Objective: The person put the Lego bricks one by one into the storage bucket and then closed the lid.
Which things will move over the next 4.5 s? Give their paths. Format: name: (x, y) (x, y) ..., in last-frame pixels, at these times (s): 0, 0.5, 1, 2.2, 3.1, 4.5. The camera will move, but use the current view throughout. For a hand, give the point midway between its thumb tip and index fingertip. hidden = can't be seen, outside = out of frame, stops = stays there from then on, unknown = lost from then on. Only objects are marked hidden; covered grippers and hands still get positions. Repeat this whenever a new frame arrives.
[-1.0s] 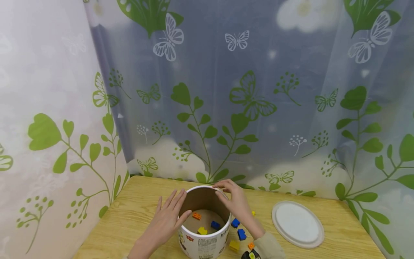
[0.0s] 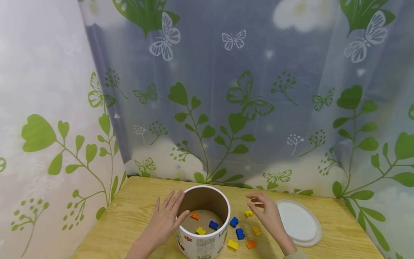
yellow Lego brick: (256, 230) (256, 230) (255, 229) (256, 212) (236, 195) (208, 199)
right hand: (245, 196) (249, 214) (251, 224) (251, 208) (233, 192) (206, 195)

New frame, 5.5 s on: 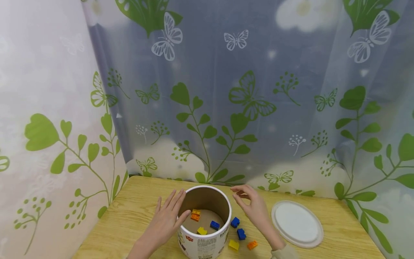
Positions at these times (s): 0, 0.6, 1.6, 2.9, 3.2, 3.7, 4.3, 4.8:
orange Lego brick: (252, 245) (252, 245) (252, 244) (258, 222) (259, 217) (247, 204) (222, 194) (210, 199)
right hand: (231, 189) (245, 211) (246, 242) (251, 217) (252, 212) (241, 200) (218, 192) (207, 196)

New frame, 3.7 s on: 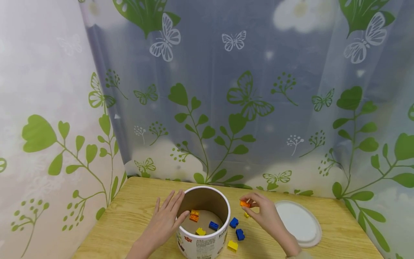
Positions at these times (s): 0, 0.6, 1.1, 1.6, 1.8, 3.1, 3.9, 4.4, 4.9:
orange Lego brick: (245, 204) (221, 195) (209, 200) (207, 207) (204, 221) stops
small yellow Lego brick: (247, 215) (247, 215) (247, 215) (247, 215) (247, 215) (247, 215) (249, 213) (248, 214) (251, 207)
right hand: (239, 201) (217, 192) (205, 196) (206, 198) (207, 195) (240, 189) (243, 209) (244, 211) (246, 203)

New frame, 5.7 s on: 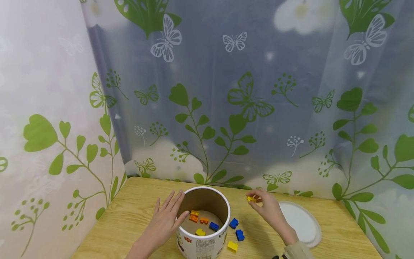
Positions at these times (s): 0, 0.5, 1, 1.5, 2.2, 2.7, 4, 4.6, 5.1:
small yellow Lego brick: (251, 199) (243, 193) (226, 190) (214, 195) (209, 200) hidden hidden hidden hidden
right hand: (245, 196) (238, 190) (221, 188) (211, 192) (207, 197) (212, 189) (235, 216) (235, 231) (234, 233)

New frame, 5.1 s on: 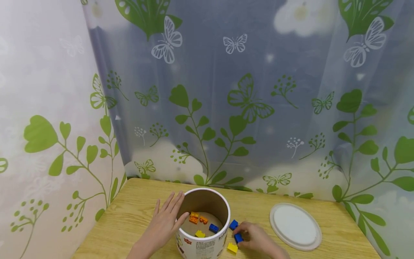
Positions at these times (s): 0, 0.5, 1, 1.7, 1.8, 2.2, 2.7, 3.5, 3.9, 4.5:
blue Lego brick: (239, 237) (243, 219) (245, 209) (224, 193) (218, 194) (209, 201) (207, 206) (200, 227) stops
right hand: (234, 234) (237, 216) (239, 205) (219, 191) (214, 191) (205, 199) (204, 203) (218, 191) (230, 193) (230, 211)

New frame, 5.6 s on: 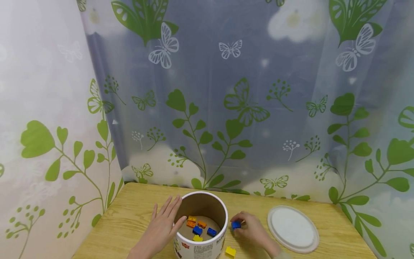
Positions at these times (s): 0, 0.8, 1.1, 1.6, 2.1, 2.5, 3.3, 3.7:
blue Lego brick: (236, 224) (245, 212) (245, 207) (232, 197) (213, 200) (208, 208) (200, 223) (200, 223)
right hand: (231, 222) (239, 209) (238, 204) (227, 195) (209, 198) (205, 206) (207, 201) (219, 199)

